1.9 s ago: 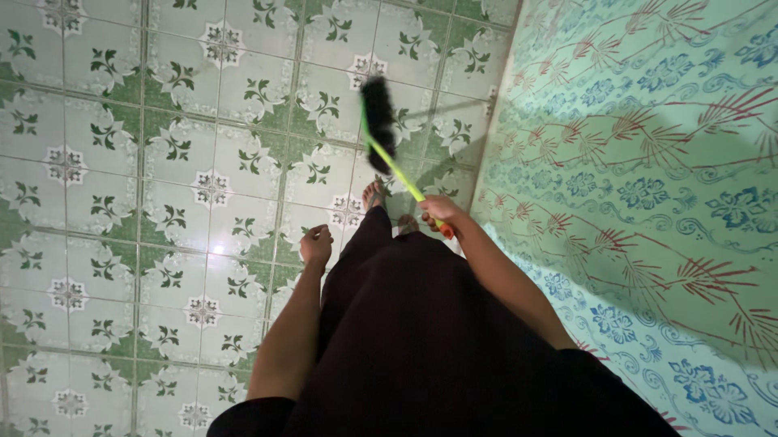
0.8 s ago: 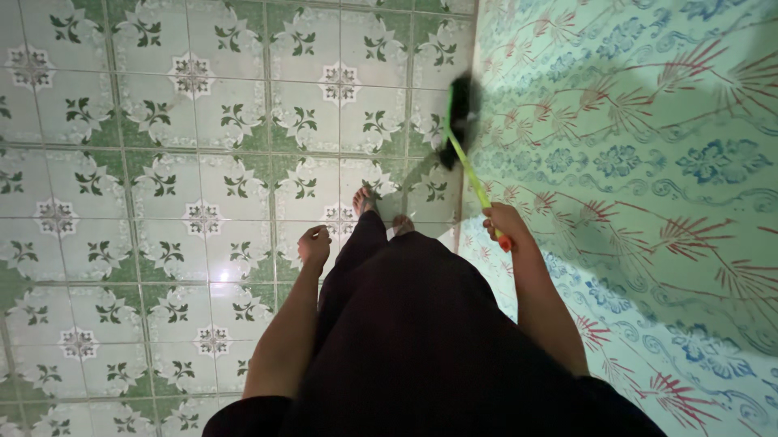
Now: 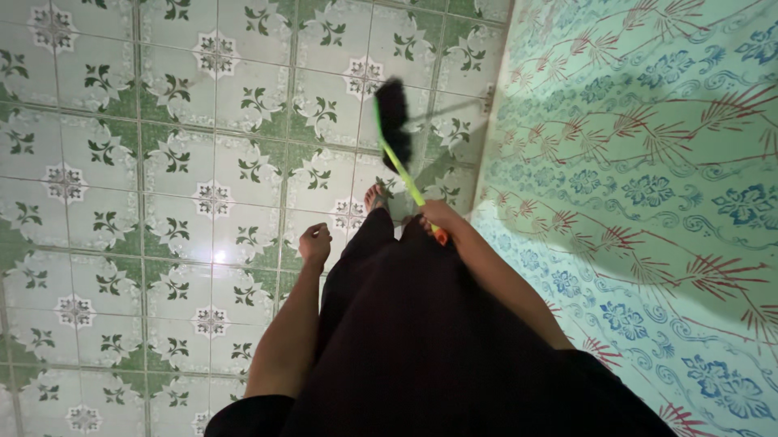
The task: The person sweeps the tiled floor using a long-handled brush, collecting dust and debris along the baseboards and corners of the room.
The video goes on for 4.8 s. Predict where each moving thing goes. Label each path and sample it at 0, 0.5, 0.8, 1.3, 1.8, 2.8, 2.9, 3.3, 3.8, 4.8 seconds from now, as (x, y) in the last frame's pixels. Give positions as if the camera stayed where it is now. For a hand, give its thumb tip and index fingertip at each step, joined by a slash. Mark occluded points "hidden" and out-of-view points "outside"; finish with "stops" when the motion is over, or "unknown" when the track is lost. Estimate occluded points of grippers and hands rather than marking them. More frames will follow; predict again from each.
green long-handled broom with black bristles: (394, 155) (373, 154) (433, 140) (490, 129) (451, 124) (432, 128) (454, 134) (466, 148) (416, 133) (473, 144)
right hand: (416, 209)/(416, 213) (459, 231)/(454, 225) (481, 235)/(481, 220) (503, 192)/(503, 191) (449, 167)/(447, 172) (473, 215)/(473, 203) (484, 216)/(486, 207) (482, 200)/(484, 204) (429, 181)/(429, 187) (490, 216)/(490, 212)

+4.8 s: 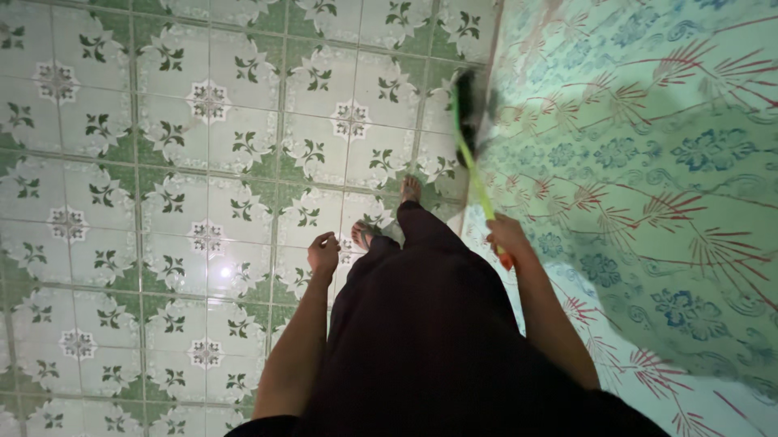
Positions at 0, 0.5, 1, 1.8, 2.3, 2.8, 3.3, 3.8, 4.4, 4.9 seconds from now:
green long-handled broom with black bristles: (468, 151) (444, 152) (352, 155) (462, 168) (457, 168) (377, 155) (404, 165) (478, 170) (399, 165) (361, 156)
left hand: (333, 236)/(332, 233) (329, 246)/(329, 243) (328, 239)/(327, 236) (344, 253)/(343, 249) (333, 255)/(332, 251) (331, 242)/(330, 240) (340, 243)/(338, 239) (334, 245)/(333, 241) (326, 240)/(324, 237) (328, 233)/(327, 229)
right hand: (488, 223)/(489, 219) (433, 194)/(435, 202) (407, 199)/(406, 204) (493, 253)/(491, 248) (464, 215)/(465, 220) (418, 211)/(417, 215) (463, 265)/(460, 250) (488, 246)/(487, 245) (424, 224)/(422, 229) (440, 239)/(434, 231)

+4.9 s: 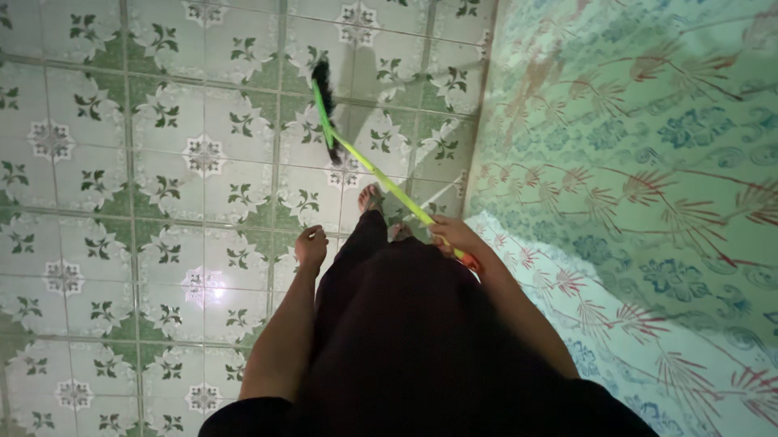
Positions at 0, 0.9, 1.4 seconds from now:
green long-handled broom with black bristles: (351, 149) (449, 157) (393, 145)
right hand: (431, 227)/(425, 221) (457, 208)/(460, 214) (411, 202)/(412, 209)

